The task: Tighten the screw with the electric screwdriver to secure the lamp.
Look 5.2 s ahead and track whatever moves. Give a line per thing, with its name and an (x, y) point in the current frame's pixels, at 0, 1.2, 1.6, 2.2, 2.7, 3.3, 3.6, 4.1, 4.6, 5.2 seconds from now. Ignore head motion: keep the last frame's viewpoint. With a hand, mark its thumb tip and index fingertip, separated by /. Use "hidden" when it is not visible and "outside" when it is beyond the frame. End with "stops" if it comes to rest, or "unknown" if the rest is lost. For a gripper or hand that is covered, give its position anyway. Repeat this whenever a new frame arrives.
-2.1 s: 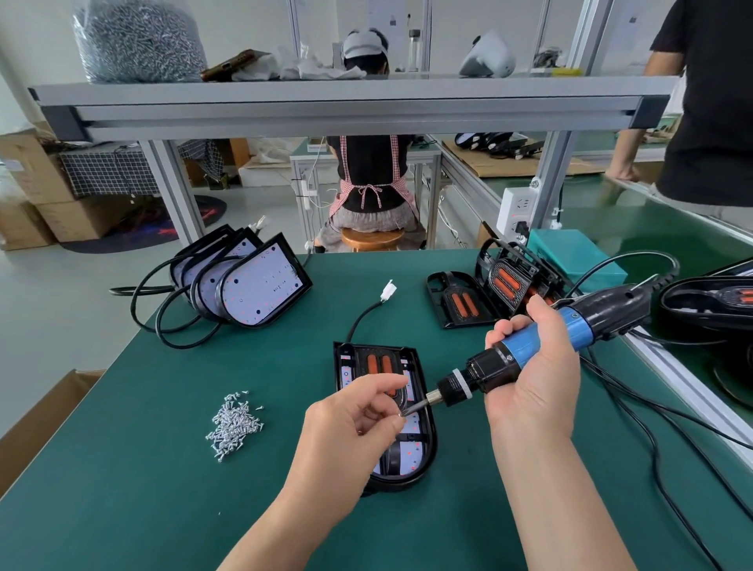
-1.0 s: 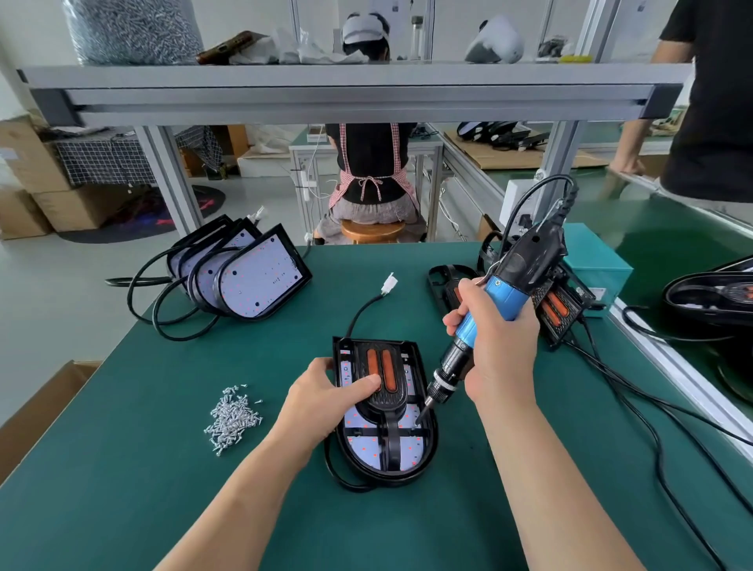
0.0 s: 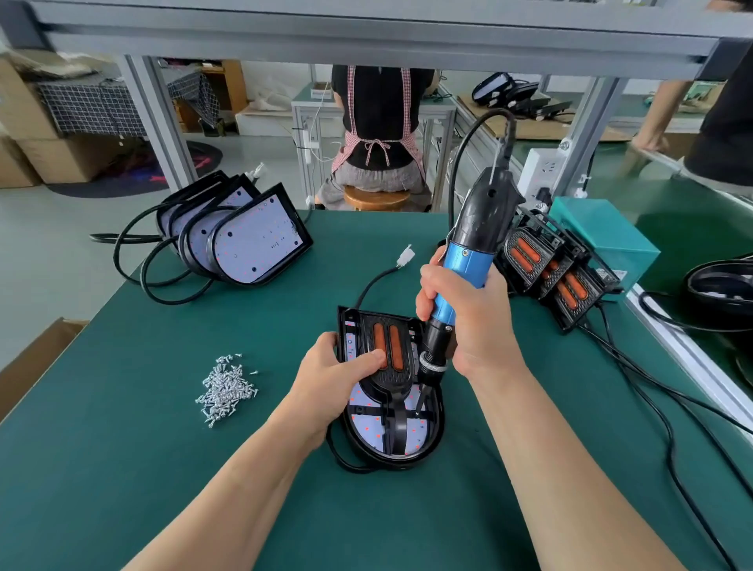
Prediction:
blue and black electric screwdriver: (461, 277) (522, 345) (526, 346) (530, 339) (533, 305) (530, 307) (534, 311) (534, 335) (486, 291) (429, 271)
assembled black lamp with orange strips: (392, 384) (392, 401) stops
small silver screw: hidden hidden hidden (309, 349) (374, 379) (370, 377) (379, 378) (384, 394) (374, 408) (355, 416)
left hand: (382, 355)/(366, 343) (251, 366)/(251, 362) (248, 364)/(255, 367) (299, 342)/(294, 338) (363, 375)/(368, 365) (370, 390)/(366, 379) (378, 387)/(376, 380) (410, 396)/(392, 352) (376, 331)/(358, 344) (372, 341)/(354, 353)
right hand: (421, 276)/(438, 274) (523, 300)/(522, 308) (527, 302)/(526, 311) (533, 292)/(530, 300) (536, 246)/(541, 258) (533, 246)/(539, 262) (536, 256)/(543, 267) (530, 288)/(541, 299) (459, 255)/(478, 255) (384, 255)/(403, 251)

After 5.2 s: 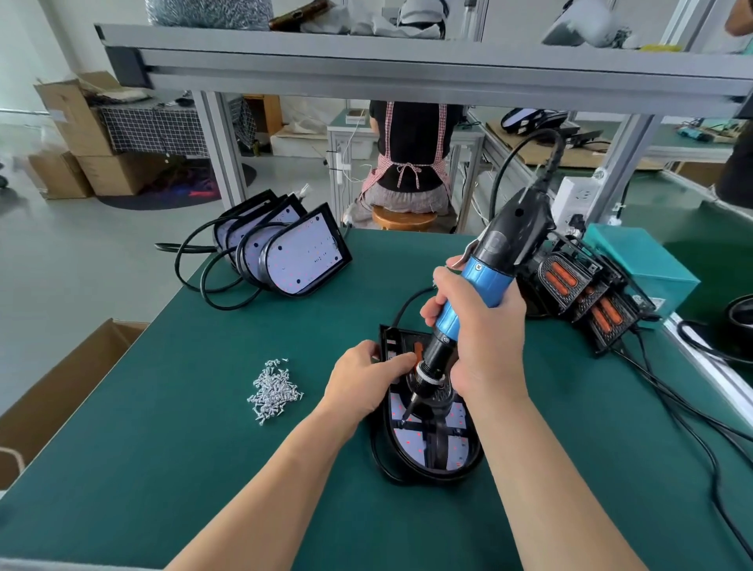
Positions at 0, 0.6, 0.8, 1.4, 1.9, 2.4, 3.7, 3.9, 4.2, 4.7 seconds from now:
blue and black electric screwdriver: (476, 288) (452, 287) (456, 289) (527, 300) (559, 357) (560, 360) (570, 325) (572, 326) (573, 324) (567, 326)
assembled black lamp with orange strips: (431, 406) (429, 408) (430, 410) (434, 415) stops
left hand: (414, 353)/(394, 365) (404, 358)/(378, 367) (407, 357)/(381, 368) (418, 363)/(398, 372) (310, 373)/(299, 376) (306, 385)/(301, 391) (419, 396)/(433, 366) (421, 396)/(433, 360) (420, 392)/(432, 358) (425, 394)/(437, 363)
right hand: (435, 272)/(452, 269) (406, 289)/(424, 286) (411, 297)/(424, 286) (494, 279)/(500, 261) (562, 317)/(555, 317) (563, 320)/(555, 321) (570, 271)/(580, 287) (570, 273)/(579, 287) (571, 273)/(579, 286) (565, 275)/(574, 289)

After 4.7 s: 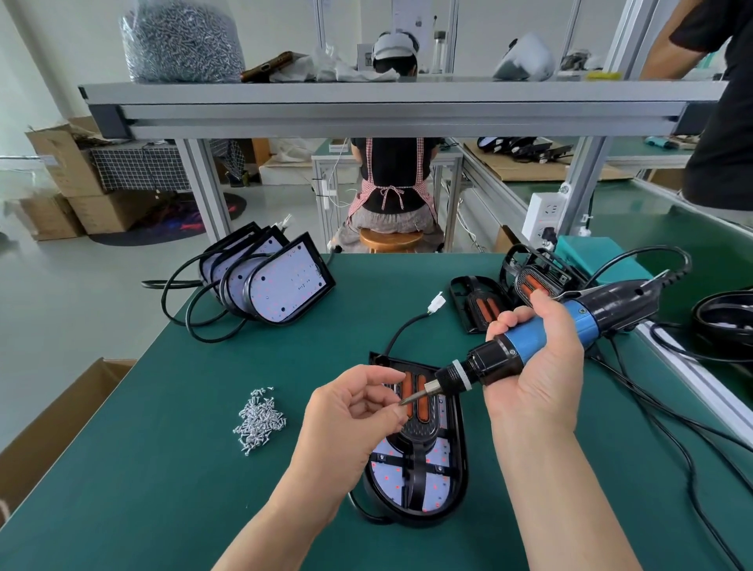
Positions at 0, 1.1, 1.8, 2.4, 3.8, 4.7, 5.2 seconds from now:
blue and black electric screwdriver: (529, 338) (541, 344) (530, 358) (520, 334) (443, 261) (447, 272) (525, 313)
small silver screw: (399, 404) (407, 405) (404, 390) (402, 380) (381, 368) hidden hidden
left hand: (402, 413)/(410, 381) (403, 410)/(411, 377) (390, 404)/(420, 379) (384, 377)/(351, 346) (408, 391)/(396, 379) (408, 391)/(396, 376) (398, 383)/(392, 373)
right hand: (524, 290)/(533, 303) (537, 296)/(543, 310) (524, 315)/(528, 333) (517, 297)/(523, 310) (419, 254)/(434, 255) (416, 257)/(433, 253) (502, 279)/(505, 294)

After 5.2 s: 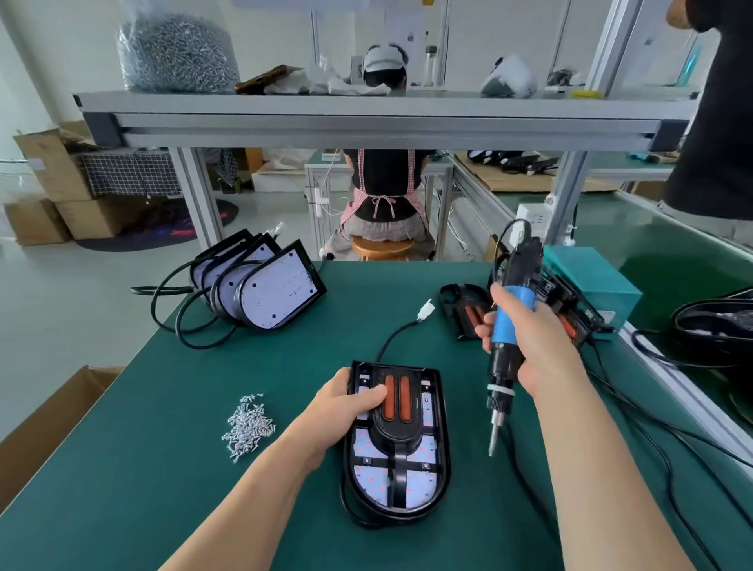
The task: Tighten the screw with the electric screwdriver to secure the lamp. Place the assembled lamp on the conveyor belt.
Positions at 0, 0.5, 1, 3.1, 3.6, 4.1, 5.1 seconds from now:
blue and black electric screwdriver: (509, 320) (478, 361) stops
assembled black lamp with orange strips: (397, 438) (388, 431) (381, 423) (325, 396) (351, 391) (494, 327) outside
left hand: (388, 389)/(382, 379) (364, 373)/(372, 370) (348, 367)/(365, 368) (317, 365)/(345, 371) (303, 352)/(350, 359) (382, 389)/(388, 399) (396, 397)/(401, 395)
right hand: (488, 287)/(492, 302) (449, 368)/(479, 354) (422, 352)/(418, 346) (300, 338)/(342, 319) (361, 370)/(364, 346) (506, 323)/(504, 303) outside

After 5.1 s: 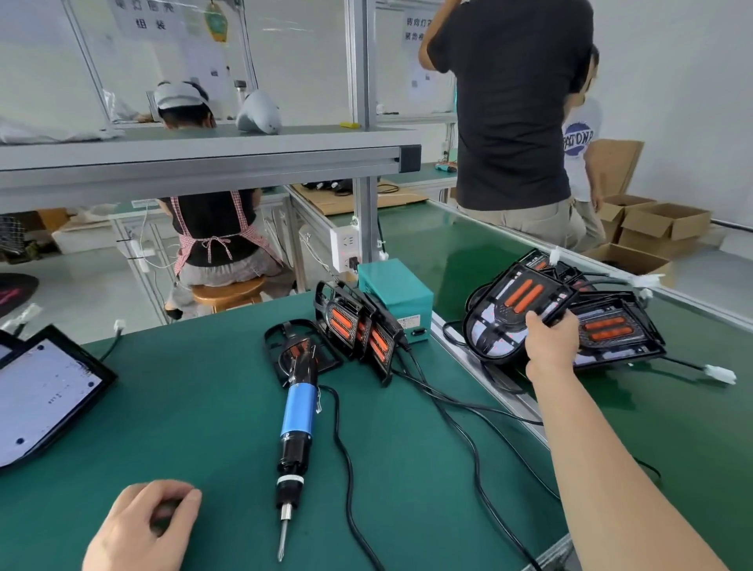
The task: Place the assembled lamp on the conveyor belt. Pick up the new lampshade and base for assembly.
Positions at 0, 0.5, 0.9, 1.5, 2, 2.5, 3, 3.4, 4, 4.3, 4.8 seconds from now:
assembled black lamp with orange strips: (518, 312) (491, 303) (477, 303) (462, 315) stops
black lamp base with white LED board: (41, 392) (41, 392) (41, 392) (41, 392) (41, 392) (33, 400) (46, 397) (71, 397) (186, 474) (188, 491) (190, 490)
left hand: (207, 488)/(206, 486) (206, 492)/(208, 490) (202, 494)/(204, 499) (197, 491)/(197, 502) (140, 487)/(159, 474) outside outside (1, 414)/outside (133, 501)/(117, 520) (123, 500)/(106, 491) (106, 499)/(116, 502)
right hand: (531, 313)/(545, 309) (504, 299)/(538, 311) (479, 305)/(513, 306) (252, 385)/(272, 354) (194, 467)/(193, 433) (184, 465)/(182, 435) (181, 468)/(173, 440) (186, 463)/(179, 437) (211, 417)/(221, 396) (279, 373)/(283, 348) (265, 383)/(261, 359)

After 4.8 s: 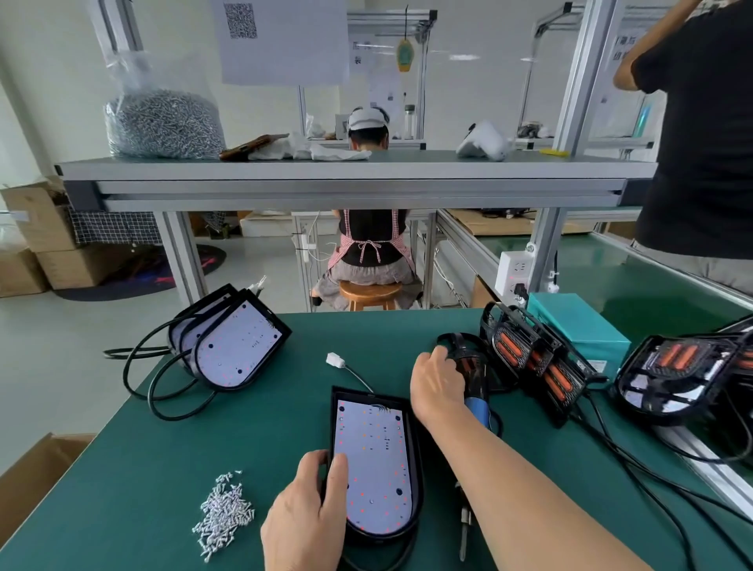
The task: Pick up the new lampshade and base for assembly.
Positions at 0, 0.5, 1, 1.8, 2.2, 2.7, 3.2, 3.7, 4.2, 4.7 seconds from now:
black lamp base with white LED board: (374, 463) (375, 463) (376, 466) (381, 473) (378, 471) (378, 483) (370, 478) (376, 484) (379, 498) (379, 498)
black lampshade with orange strips: (468, 359) (441, 346) (397, 354) (380, 447) (380, 453) (382, 460) (374, 460) (381, 456) (382, 465) (388, 462)
left hand: (331, 446)/(330, 451) (330, 448)/(335, 456) (317, 468)/(314, 500) (318, 456)/(320, 486) (340, 450)/(342, 457) (350, 450)/(342, 474) (344, 499)/(331, 460) (326, 453)/(327, 489) (246, 485)/(237, 463) (244, 477)/(254, 481)
right hand: (430, 387)/(428, 363) (436, 378)/(433, 357) (441, 376)/(430, 368) (441, 431)/(415, 442) (399, 421)/(392, 395) (369, 444)/(386, 399) (368, 444)/(372, 397) (374, 436)/(371, 396) (379, 443)/(369, 409) (398, 428)/(396, 399)

